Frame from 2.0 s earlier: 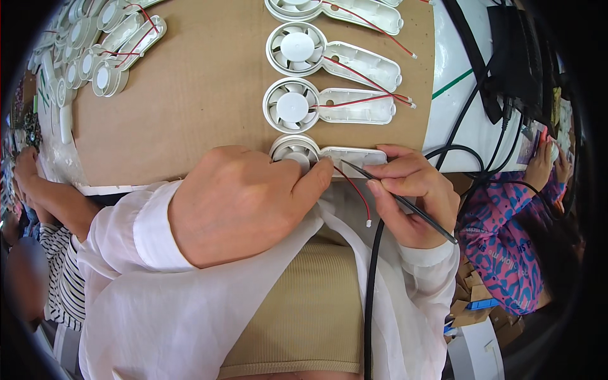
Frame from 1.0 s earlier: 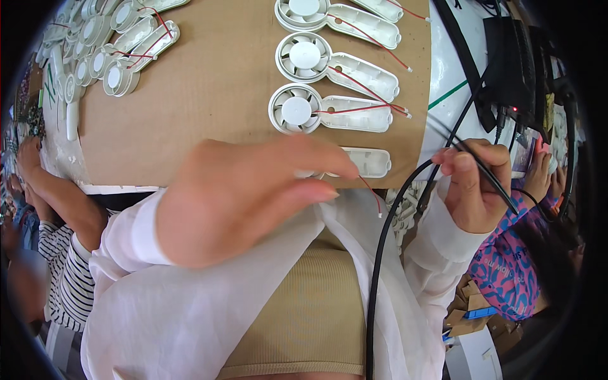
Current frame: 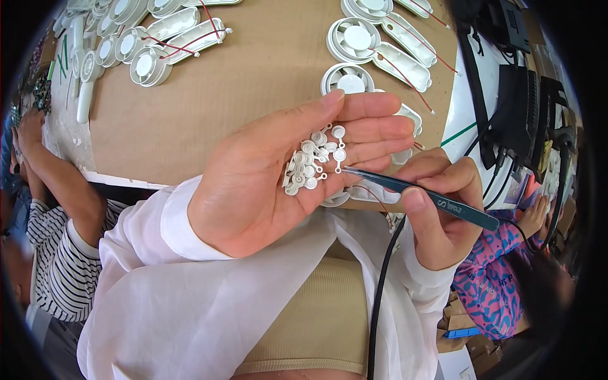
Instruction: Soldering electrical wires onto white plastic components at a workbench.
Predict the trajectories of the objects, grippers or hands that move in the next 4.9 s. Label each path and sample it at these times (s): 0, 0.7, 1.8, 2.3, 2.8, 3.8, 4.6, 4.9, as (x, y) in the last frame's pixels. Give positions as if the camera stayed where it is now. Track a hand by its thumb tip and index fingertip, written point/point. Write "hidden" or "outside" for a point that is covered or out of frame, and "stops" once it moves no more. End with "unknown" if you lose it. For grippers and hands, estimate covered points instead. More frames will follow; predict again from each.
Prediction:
black metal tweezers: (423, 197) (402, 218) (456, 219) (432, 177) (426, 175) (430, 183) (418, 190) (405, 200)
handful of small white plastic buttons: (312, 161) (310, 166) (282, 163) hidden hidden hidden hidden hidden
small white button with loop: (339, 156) (352, 147) (392, 165) hidden hidden hidden hidden hidden
left hand: (328, 94)/(384, 103) (344, 151)/(385, 110) (327, 118)/(366, 109) (334, 149)/(360, 127) (323, 154)/(353, 134) (312, 159)/(353, 137) stops
right hand: (399, 204)/(429, 188) (385, 207)/(400, 208) (430, 224)/(452, 222) (406, 175)/(419, 171) (396, 173)/(409, 168) (403, 178)/(417, 175) (395, 176)/(406, 178) (389, 180)/(395, 186)

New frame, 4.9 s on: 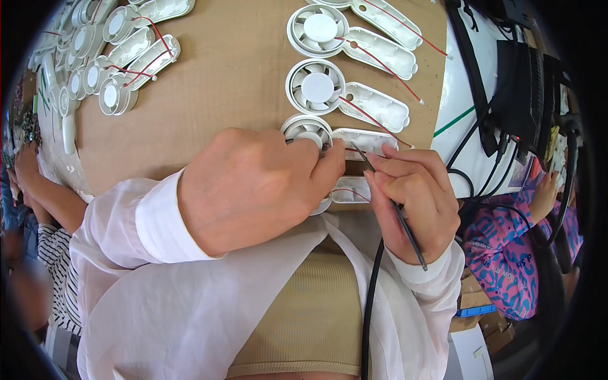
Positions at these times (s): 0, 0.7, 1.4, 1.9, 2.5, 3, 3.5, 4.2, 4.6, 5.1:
black metal tweezers: (393, 201) (399, 193) (488, 161) (422, 188) (411, 186) (461, 130) (437, 109) (423, 154) (409, 166) (417, 158)
handful of small white plastic buttons: hidden hidden (145, 111) (264, 147) hidden hidden hidden hidden hidden hidden
small white button with loop: hidden hidden hidden (305, 128) (312, 125) (378, 104) hidden hidden hidden hidden
white fan housing with red wire: (345, 95) (345, 95) (345, 95) (345, 95) (345, 95) (345, 95) (356, 108) (351, 101) stops
left hand: (291, 167)/(332, 139) (289, 165)/(336, 137) (160, 53)/(220, 51) (274, 66)/(349, 75) unknown
right hand: (376, 179)/(380, 188) (379, 174)/(379, 173) (479, 160)/(484, 149) (397, 192)/(426, 189) (381, 182)/(407, 181) (444, 135)/(461, 125) (397, 110)/(412, 106) (397, 146)/(411, 138) (387, 150)/(399, 147) (393, 150)/(407, 144)

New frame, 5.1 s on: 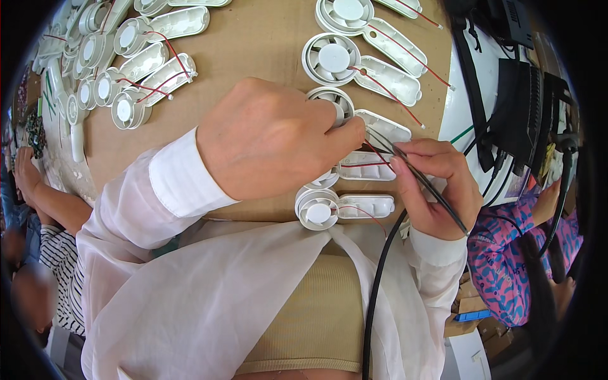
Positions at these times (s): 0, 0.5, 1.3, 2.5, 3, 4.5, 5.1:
black metal tweezers: (418, 178) (420, 175) (432, 167) (419, 180) (418, 177) (416, 178) (480, 157)
left hand: (324, 128)/(328, 124) (323, 134)/(344, 109) (324, 134)/(343, 120) (319, 136)/(342, 124) (319, 134)/(342, 121) (317, 131)/(320, 132) (337, 136)/(347, 116)
right hand: (396, 169)/(410, 166) (395, 168)/(407, 163) (397, 163)/(413, 155) (393, 164)/(403, 166) (393, 164)/(403, 161) (392, 162)/(401, 165) (454, 151)/(469, 143)

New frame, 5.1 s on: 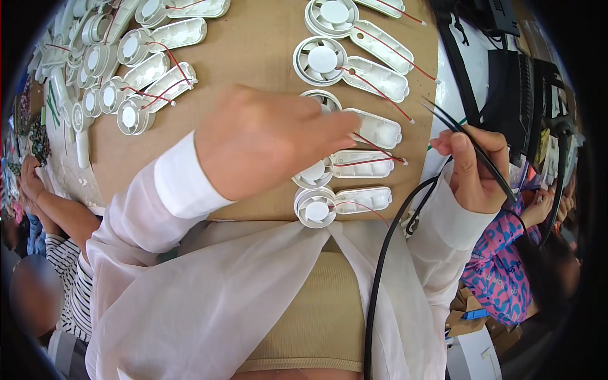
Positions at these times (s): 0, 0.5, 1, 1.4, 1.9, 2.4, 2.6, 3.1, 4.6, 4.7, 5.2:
black metal tweezers: (472, 146) (481, 122) (416, 121) (405, 135) (458, 116) (430, 107) (428, 108) (430, 110) (418, 128) (418, 129) (431, 120)
handful of small white plastic buttons: hidden (251, 89) (278, 103) (282, 108) hidden hidden hidden hidden hidden hidden hidden
small white button with loop: hidden hidden (300, 74) (305, 79) (375, 71) (356, 77) (354, 77) hidden hidden hidden hidden
white fan housing with red wire: (347, 69) (347, 69) (347, 69) (347, 69) (347, 69) (347, 69) (355, 71) (358, 71) (357, 71) (359, 72) (358, 79)
left hand: (332, 133)/(340, 114) (261, 23)/(315, 19) (274, 29)/(350, 41) (278, 32)/(355, 50) (281, 46)/(326, 57) (319, 74)/(343, 59) (321, 77)/(345, 62) (321, 79)/(341, 70) (322, 78)/(342, 75) (322, 77)/(343, 73) (325, 86)/(323, 90)
right hand: (447, 142)/(461, 134) (475, 136)/(483, 113) (386, 137)/(412, 113) (374, 137)/(390, 124) (423, 125)/(451, 113) (401, 112)/(409, 98) (398, 113)/(404, 99) (397, 112)/(407, 99) (392, 117)/(395, 112) (392, 114)/(396, 111) (399, 110)/(412, 110)

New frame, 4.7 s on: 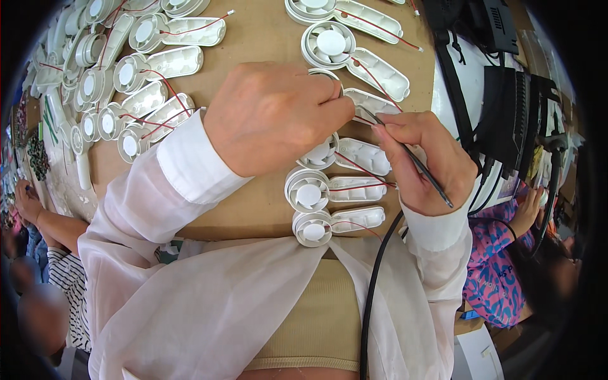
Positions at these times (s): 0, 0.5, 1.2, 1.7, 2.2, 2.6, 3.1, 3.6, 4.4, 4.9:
black metal tweezers: (409, 153) (422, 143) (421, 145) (464, 167) (462, 154) (452, 156) (444, 158) (453, 161) (441, 93) (428, 97)
handful of small white plastic buttons: hidden hidden hidden (290, 59) (333, 108) (329, 100) (326, 105) (322, 98) hidden hidden
small white button with loop: hidden hidden hidden hidden (360, 103) (354, 95) (355, 100) (364, 93) (365, 68) hidden
white fan housing with red wire: (351, 101) (350, 107) (350, 107) (344, 115) stops
left hand: (315, 103)/(335, 99) (318, 112)/(317, 117) (321, 113)/(315, 118) (349, 63)/(375, 55) (361, 25)/(403, 58) (356, 24)/(400, 62) (349, 26)/(401, 63) (344, 20)/(391, 54) (324, 63)/(327, 56) (332, 64)/(342, 55)
right hand: (384, 138)/(388, 136) (391, 133)/(403, 133) (390, 134)/(403, 133) (446, 158)/(462, 160) (437, 148)/(460, 150) (417, 149)/(446, 147) (412, 143)/(437, 153) (422, 144)/(445, 158) (405, 91)/(417, 83) (391, 97)/(401, 90)

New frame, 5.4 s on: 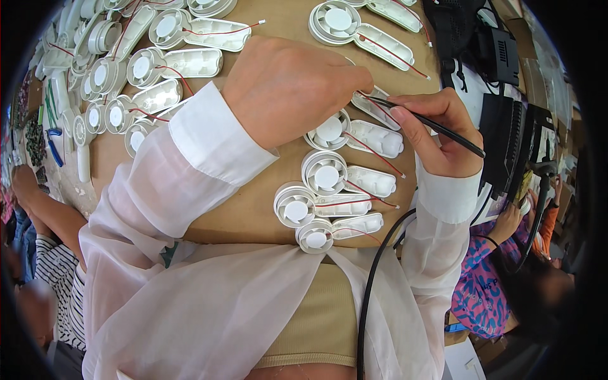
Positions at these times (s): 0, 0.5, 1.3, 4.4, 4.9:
black metal tweezers: (426, 122) (442, 136) (426, 134) stops
left hand: (340, 87)/(347, 84) (335, 87)/(336, 90) (325, 90)/(340, 89) (330, 91)/(343, 87) (331, 93)/(344, 89)
right hand: (393, 120)/(403, 113) (413, 122)/(425, 124) (397, 120)/(410, 125) (415, 97)/(416, 128) (411, 100)/(408, 122)

